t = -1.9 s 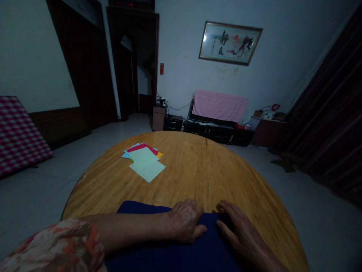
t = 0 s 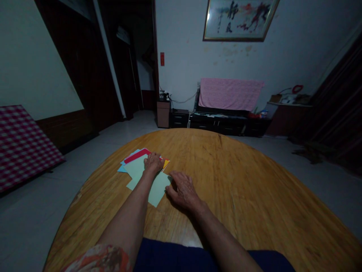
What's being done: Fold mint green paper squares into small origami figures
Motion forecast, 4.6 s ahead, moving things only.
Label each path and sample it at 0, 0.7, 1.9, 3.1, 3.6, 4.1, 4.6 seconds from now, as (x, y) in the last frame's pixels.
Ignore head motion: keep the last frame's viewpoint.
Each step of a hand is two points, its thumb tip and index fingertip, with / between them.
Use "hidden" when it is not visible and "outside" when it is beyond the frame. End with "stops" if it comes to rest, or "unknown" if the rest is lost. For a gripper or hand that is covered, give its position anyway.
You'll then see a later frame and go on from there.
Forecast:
mint green paper square: (158, 189) (153, 198) (174, 171) (216, 186) (219, 181) (216, 174) (215, 166)
stack of colored paper squares: (137, 165) (131, 173) (140, 174) stops
left hand: (163, 159)/(160, 157) (158, 163)/(156, 162) (164, 152)/(162, 160) (200, 173)/(199, 174) (199, 165)/(195, 159) (196, 166)/(194, 161) (193, 161)/(190, 154)
right hand: (168, 187)/(168, 175) (162, 191)/(162, 189) (185, 173)/(183, 168) (211, 178)/(208, 169) (213, 173)/(209, 170) (214, 169)/(215, 161) (210, 173)/(206, 159)

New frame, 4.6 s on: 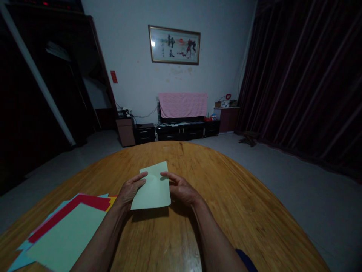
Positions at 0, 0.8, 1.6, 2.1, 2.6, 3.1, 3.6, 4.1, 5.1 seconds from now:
mint green paper square: (153, 187) (159, 170) (155, 176) (157, 179) (157, 180) (157, 180) (158, 186) (160, 190) (161, 192)
left hand: (149, 181)/(147, 173) (144, 174)/(147, 168) (149, 177)/(140, 164) (149, 177)/(149, 175) (148, 177)/(148, 181) (149, 177)/(148, 181) (150, 182)/(148, 187) (150, 185)/(149, 192) (151, 187)/(150, 192)
right hand: (164, 190)/(161, 175) (167, 179)/(165, 181) (165, 176)/(168, 164) (165, 175)/(164, 175) (166, 175)/(164, 176) (166, 175)/(164, 176) (169, 179)/(167, 181) (171, 183)/(170, 184) (173, 186)/(173, 187)

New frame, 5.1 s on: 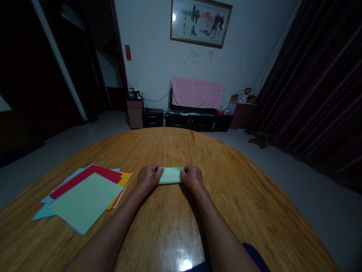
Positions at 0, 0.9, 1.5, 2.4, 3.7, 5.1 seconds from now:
left hand: (162, 169)/(160, 174) (161, 168)/(159, 173) (161, 169)/(159, 173) (162, 170)/(159, 173) (167, 176)/(164, 175) (170, 180)/(164, 174)
right hand: (184, 172)/(183, 173) (184, 173)/(183, 173) (184, 173)/(183, 174) (181, 175)/(175, 173) (176, 181)/(175, 174) (176, 181)/(172, 177)

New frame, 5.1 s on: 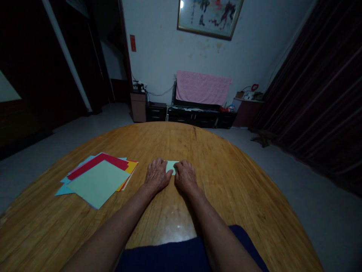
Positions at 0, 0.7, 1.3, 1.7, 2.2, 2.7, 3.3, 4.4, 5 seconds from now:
mint green paper square: (171, 167) (169, 168) (171, 168) (175, 168) (172, 168) (171, 160) (167, 165) (167, 164) (173, 156)
left hand: (172, 170)/(167, 165) (159, 171)/(156, 157) (169, 170)/(168, 162) (169, 170)/(167, 162) (168, 170)/(167, 161) (166, 162)/(156, 149) (165, 162)/(161, 149) (165, 163)/(167, 158) (164, 157)/(167, 155)
right hand: (177, 172)/(174, 168) (179, 173)/(173, 167) (178, 172)/(174, 167) (189, 172)/(184, 162) (180, 170)/(179, 162) (179, 164)/(175, 161) (174, 162)/(176, 153) (169, 170)/(167, 165) (173, 163)/(171, 163)

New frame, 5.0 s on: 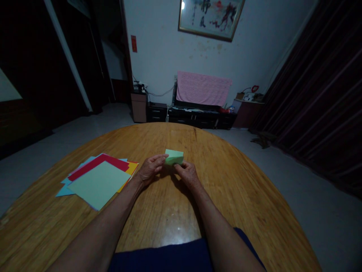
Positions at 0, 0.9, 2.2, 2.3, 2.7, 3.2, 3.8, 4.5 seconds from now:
mint green paper square: (174, 157) (172, 161) (170, 161) (170, 161) (170, 161) (170, 162) (169, 169) (170, 169)
left hand: (165, 158)/(168, 156) (169, 160)/(168, 158) (166, 158)/(164, 150) (166, 158)/(165, 150) (167, 159)/(165, 151) (167, 159)/(166, 154) (170, 162)/(170, 163) (170, 161)/(170, 163)
right hand: (174, 164)/(171, 165) (177, 160)/(174, 158) (177, 159)/(178, 153) (177, 159)/(176, 156) (178, 159)/(176, 159) (177, 159)/(175, 159) (174, 162)/(172, 161) (172, 162)/(172, 164)

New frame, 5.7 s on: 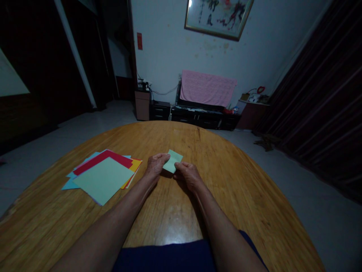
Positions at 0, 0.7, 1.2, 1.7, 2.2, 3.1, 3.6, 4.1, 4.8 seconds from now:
mint green paper square: (173, 161) (171, 161) (170, 161) (171, 171) (182, 158) (181, 158) (175, 162) (177, 168) (177, 171)
left hand: (170, 155)/(170, 157) (168, 155)/(167, 157) (168, 155)/(167, 156) (173, 162)/(172, 165) (176, 162)/(173, 159) (174, 163)/(170, 161) (173, 156)/(174, 158) (177, 161)/(176, 163) (178, 163)/(177, 165)
right hand: (175, 162)/(176, 168) (172, 168)/(172, 170) (172, 168)/(172, 169) (175, 163)/(175, 163) (189, 156)/(187, 155) (188, 157)/(187, 157) (184, 158)/(183, 159) (182, 161)/(181, 162) (182, 163)/(179, 164)

